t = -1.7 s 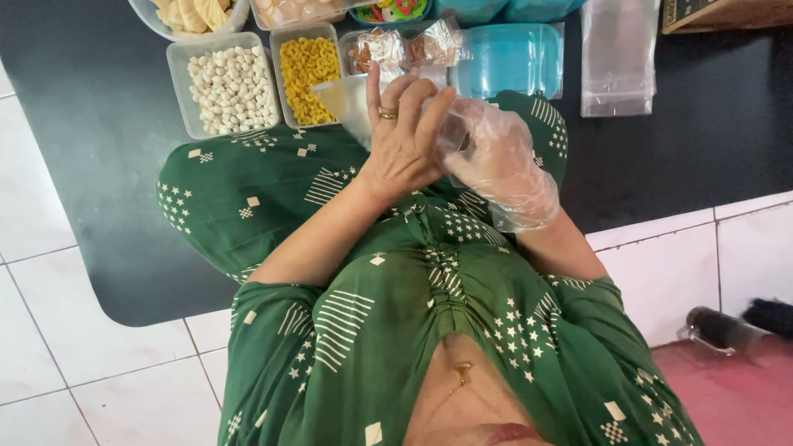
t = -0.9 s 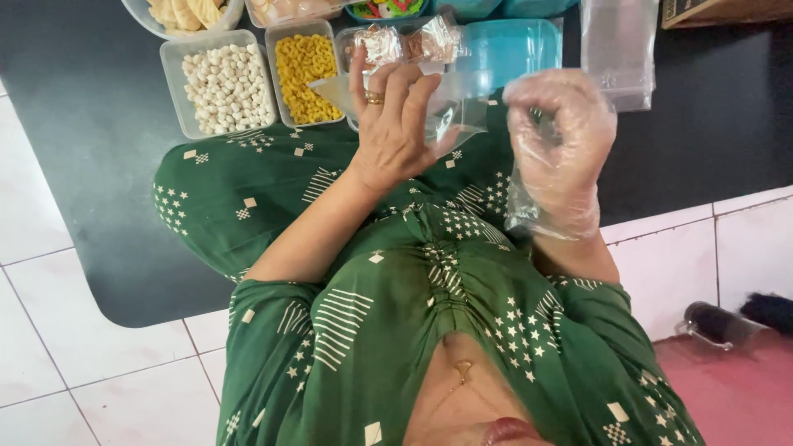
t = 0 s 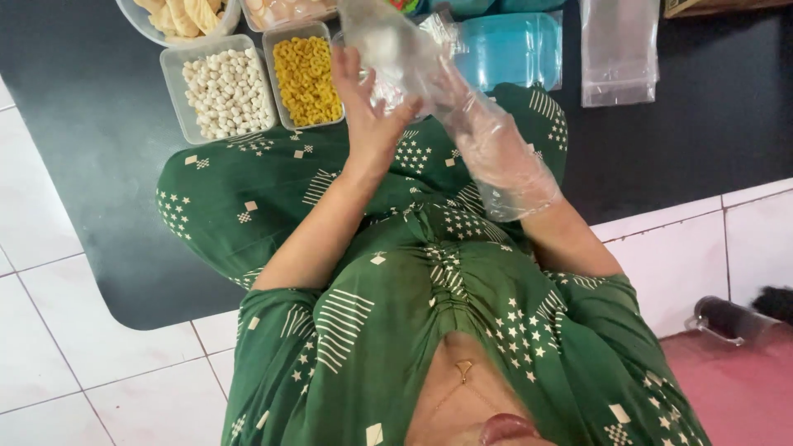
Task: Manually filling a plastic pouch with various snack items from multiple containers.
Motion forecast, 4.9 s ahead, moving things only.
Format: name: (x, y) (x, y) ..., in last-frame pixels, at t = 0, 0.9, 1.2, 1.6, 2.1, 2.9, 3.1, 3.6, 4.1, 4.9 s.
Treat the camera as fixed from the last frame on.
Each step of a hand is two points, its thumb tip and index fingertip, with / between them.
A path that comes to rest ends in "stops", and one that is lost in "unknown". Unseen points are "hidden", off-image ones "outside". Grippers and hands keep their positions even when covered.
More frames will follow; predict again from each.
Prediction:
clear cone-shaped plastic pouch: (403, 56) (418, 83) (407, 80) (409, 92) (382, 87) (223, 28) (252, 32) (264, 20) (278, 26) (305, 42)
left hand: (425, 113)/(351, 51) (417, 97)/(406, 72) (413, 87)/(397, 68) (400, 94)/(414, 80) (388, 87)/(393, 83) (187, 12)/outside (214, 18)/(249, 7) (231, 11)/outside (244, 16)/(283, 1) (257, 18)/outside
right hand: (438, 124)/(436, 65) (405, 117)/(414, 60) (399, 117)/(397, 76) (394, 127)/(386, 101) (390, 146)/(374, 119) outside unknown

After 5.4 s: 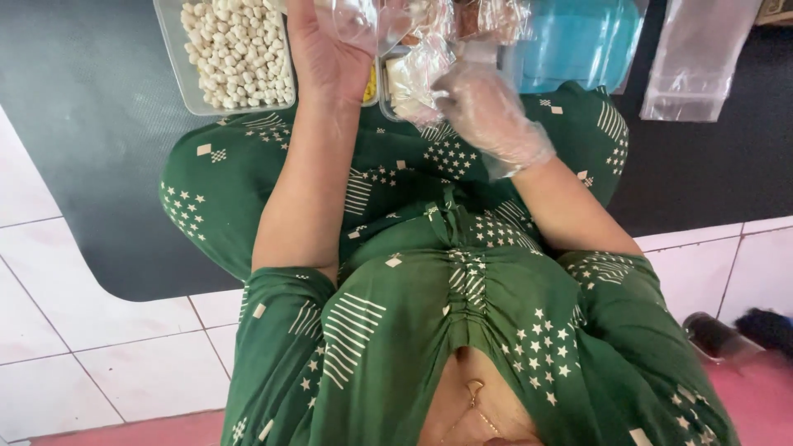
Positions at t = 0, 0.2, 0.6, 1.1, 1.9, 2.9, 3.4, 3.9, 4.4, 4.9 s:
clear cone-shaped plastic pouch: (359, 19) (358, 16) (351, 10) (359, 12) (368, 17) (367, 14) (356, 10) (354, 9) (358, 5) outside
right hand: (446, 98)/(442, 93) (430, 121)/(450, 60) (467, 101)/(479, 90) (467, 73)/(466, 72) (411, 116)/(412, 112) (405, 77)/(389, 42) unknown

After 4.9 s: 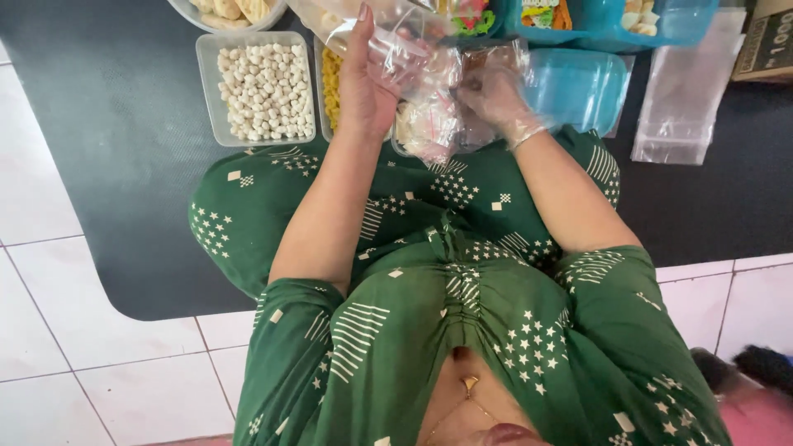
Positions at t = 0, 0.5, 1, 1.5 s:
clear cone-shaped plastic pouch: (375, 41) (368, 34) (356, 40) (368, 38)
left hand: (362, 25)/(378, 5) (360, 24)/(374, 10) (357, 34)/(380, 27) (368, 33)/(387, 27)
right hand: (461, 94)/(463, 89) (497, 93)/(505, 96) (575, 47)/(573, 29) (631, 17)/outside

